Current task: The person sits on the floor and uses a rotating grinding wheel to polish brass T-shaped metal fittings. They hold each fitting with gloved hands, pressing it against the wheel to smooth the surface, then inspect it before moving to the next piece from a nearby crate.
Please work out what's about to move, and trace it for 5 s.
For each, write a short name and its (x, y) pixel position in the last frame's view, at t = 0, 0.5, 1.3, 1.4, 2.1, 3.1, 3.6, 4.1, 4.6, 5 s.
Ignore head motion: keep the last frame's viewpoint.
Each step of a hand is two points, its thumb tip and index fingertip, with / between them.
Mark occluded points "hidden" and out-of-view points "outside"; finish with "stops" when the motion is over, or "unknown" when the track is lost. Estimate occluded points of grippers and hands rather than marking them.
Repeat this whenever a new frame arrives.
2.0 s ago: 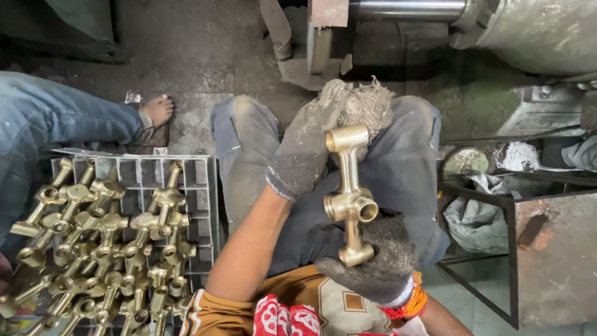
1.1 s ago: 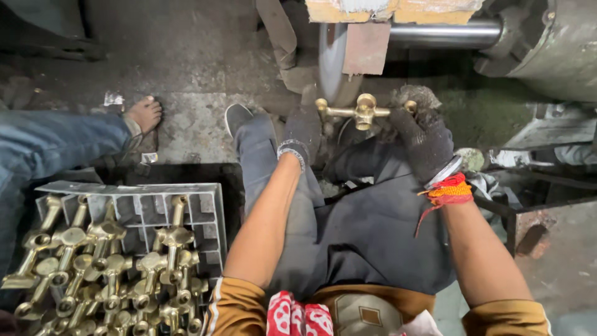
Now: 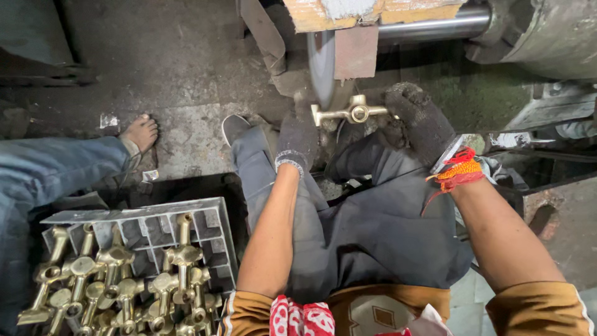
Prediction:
brass T-shaped fitting: (357, 111) (359, 110) (358, 111) (359, 111) (356, 110) (345, 108) (389, 253) (393, 269) (387, 261) (384, 265)
left hand: (299, 98)/(310, 116) (312, 111)/(304, 89) (299, 88)/(319, 113) (299, 89)/(322, 113) (296, 89)/(318, 108) (282, 88)/(308, 115) (375, 179)/(365, 133) (377, 172)/(376, 135) (352, 161)/(357, 133) (372, 167)/(377, 134)
right hand: (386, 97)/(381, 112) (393, 100)/(388, 115) (387, 111)/(389, 113) (390, 101)/(389, 104) (386, 88)/(376, 107) (379, 86)/(379, 124) (355, 312)/(399, 290) (359, 325)/(395, 321) (360, 316)/(393, 322) (349, 309)/(378, 317)

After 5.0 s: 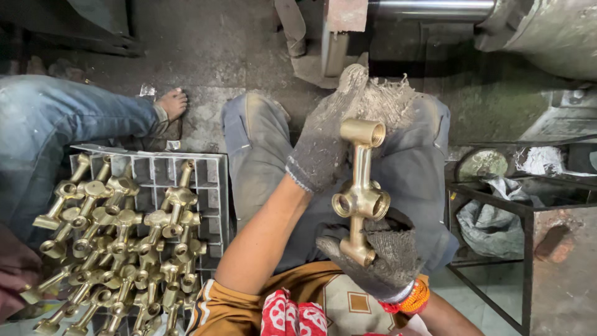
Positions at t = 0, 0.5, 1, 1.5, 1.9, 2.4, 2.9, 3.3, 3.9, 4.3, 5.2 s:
brass T-shaped fitting: (360, 200) (362, 201) (368, 187) (357, 77) (354, 85) (355, 88) (355, 85) (359, 82) (357, 81) stops
left hand: (360, 110)/(364, 75) (373, 108)/(379, 84) (339, 90)/(357, 81) (307, 61)/(324, 91) (306, 73)/(324, 93) (316, 89)/(315, 89) (301, 74)/(324, 101) (308, 71)/(322, 86) (306, 55)/(324, 87) (293, 63)/(304, 85) (299, 72)/(313, 92)
right hand: (322, 242)/(347, 247) (332, 254)/(347, 252) (355, 224)/(368, 217) (375, 77)/(383, 67) (369, 77)/(375, 68) (368, 75)/(376, 74) (371, 71)/(378, 66) (374, 68)/(380, 72) (382, 73)/(381, 69) (374, 55)/(371, 66) (375, 88)/(372, 73)

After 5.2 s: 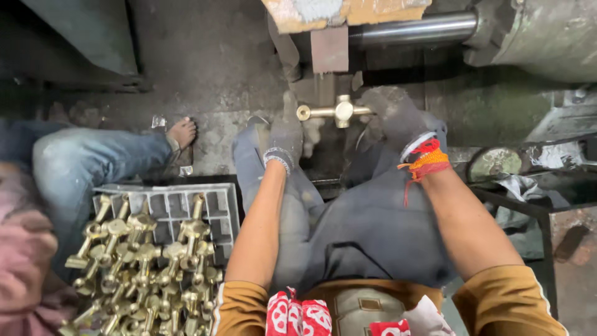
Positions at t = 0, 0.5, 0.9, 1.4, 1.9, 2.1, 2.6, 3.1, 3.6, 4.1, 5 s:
brass T-shaped fitting: (343, 111) (338, 112) (340, 112) (340, 116) (340, 114) (345, 113) (336, 147) (353, 263) (353, 275) (356, 282) (341, 117)
left hand: (289, 105)/(306, 122) (295, 106)/(303, 112) (293, 104)/(307, 114) (295, 122)/(286, 100) (287, 100)/(288, 103) (292, 99)/(304, 121) (274, 102)/(294, 114) (364, 191)/(349, 140) (358, 193)/(348, 152) (341, 188)/(354, 168) (285, 95)/(303, 115)
right hand: (366, 120)/(362, 106) (365, 117)/(370, 111) (369, 111)/(367, 107) (363, 104)/(363, 107) (372, 115)/(367, 111) (376, 120)/(370, 104) (364, 175)/(372, 159) (331, 320)/(352, 299) (331, 332)/(353, 307) outside (377, 124)/(370, 115)

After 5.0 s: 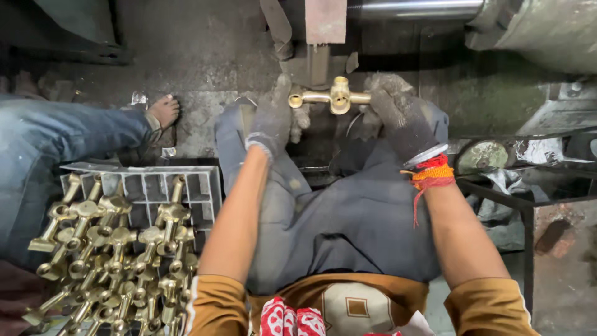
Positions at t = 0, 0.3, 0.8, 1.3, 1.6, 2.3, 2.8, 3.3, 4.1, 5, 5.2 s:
brass T-shaped fitting: (340, 96) (338, 92) (341, 95) (342, 100) (337, 95) (345, 93) (341, 94) (334, 87) (358, 252) (353, 256) (351, 253)
left hand: (283, 71)/(301, 95) (283, 72)/(299, 93) (288, 77)/(296, 95) (292, 99)/(288, 77) (290, 109)/(285, 87) (298, 90)/(301, 91) (302, 110)/(290, 77) (285, 71)/(290, 89) (354, 155)/(361, 124) (362, 177)/(350, 133) (353, 172)/(340, 128)
right hand: (376, 103)/(370, 94) (371, 89)/(368, 84) (379, 86)/(367, 89) (384, 114)/(377, 78) (377, 75)/(368, 93) (376, 95)/(372, 81) (364, 100)/(360, 80) (358, 83)/(362, 85) (328, 313)/(349, 304) (326, 323)/(346, 314) (329, 318)/(349, 309)

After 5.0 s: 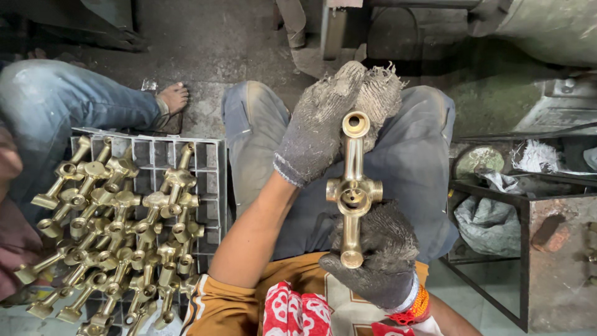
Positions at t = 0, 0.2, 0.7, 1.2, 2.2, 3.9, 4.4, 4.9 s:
brass T-shaped fitting: (354, 193) (352, 192) (343, 69) (341, 76) (359, 129) hidden hidden hidden
brass T-shaped fitting: (592, 254) (592, 254) (592, 254) (592, 254) (592, 254) (592, 254) (592, 254) outside
left hand: (366, 125)/(357, 74) (358, 120)/(347, 73) (294, 58)/(302, 56) (295, 55)/(308, 80) (315, 117)/(315, 94) (174, 110)/(175, 93) (276, 106)/(286, 75) (269, 100)/(280, 86)
right hand: (323, 257)/(344, 245) (327, 252)/(347, 240) (364, 69)/(367, 51) (359, 67)/(366, 57) (384, 135)/(372, 136) (445, 122)/(418, 94) (575, 141)/(572, 139) (592, 231)/outside

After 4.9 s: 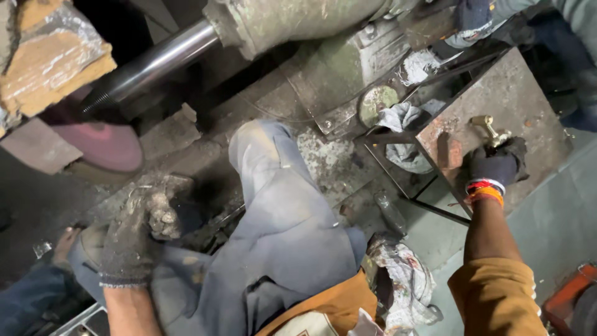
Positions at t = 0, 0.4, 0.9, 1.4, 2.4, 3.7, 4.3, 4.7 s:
brass T-shaped fitting: (498, 139) (504, 146) (422, 110) (165, 220) (163, 184) (145, 186) (150, 200) (111, 176)
reddish-brown polishing compound bar: (444, 150) (444, 150) (444, 150) (444, 150) (243, 144) (432, 162) (409, 194) (409, 194)
left hand: (144, 216)/(146, 196) (141, 221)/(143, 195) (166, 196)/(182, 185) (176, 233)/(141, 205) (140, 179)/(152, 169) (137, 189)/(120, 169) (144, 214)/(122, 189) (119, 175)/(106, 152)
right hand: (484, 141)/(501, 135) (485, 142)/(492, 143) (416, 149)/(412, 141) (292, 166)/(284, 156) (232, 170)/(225, 146) (396, 142)/(437, 134) (226, 212)/(216, 187) (161, 211)/(158, 208)

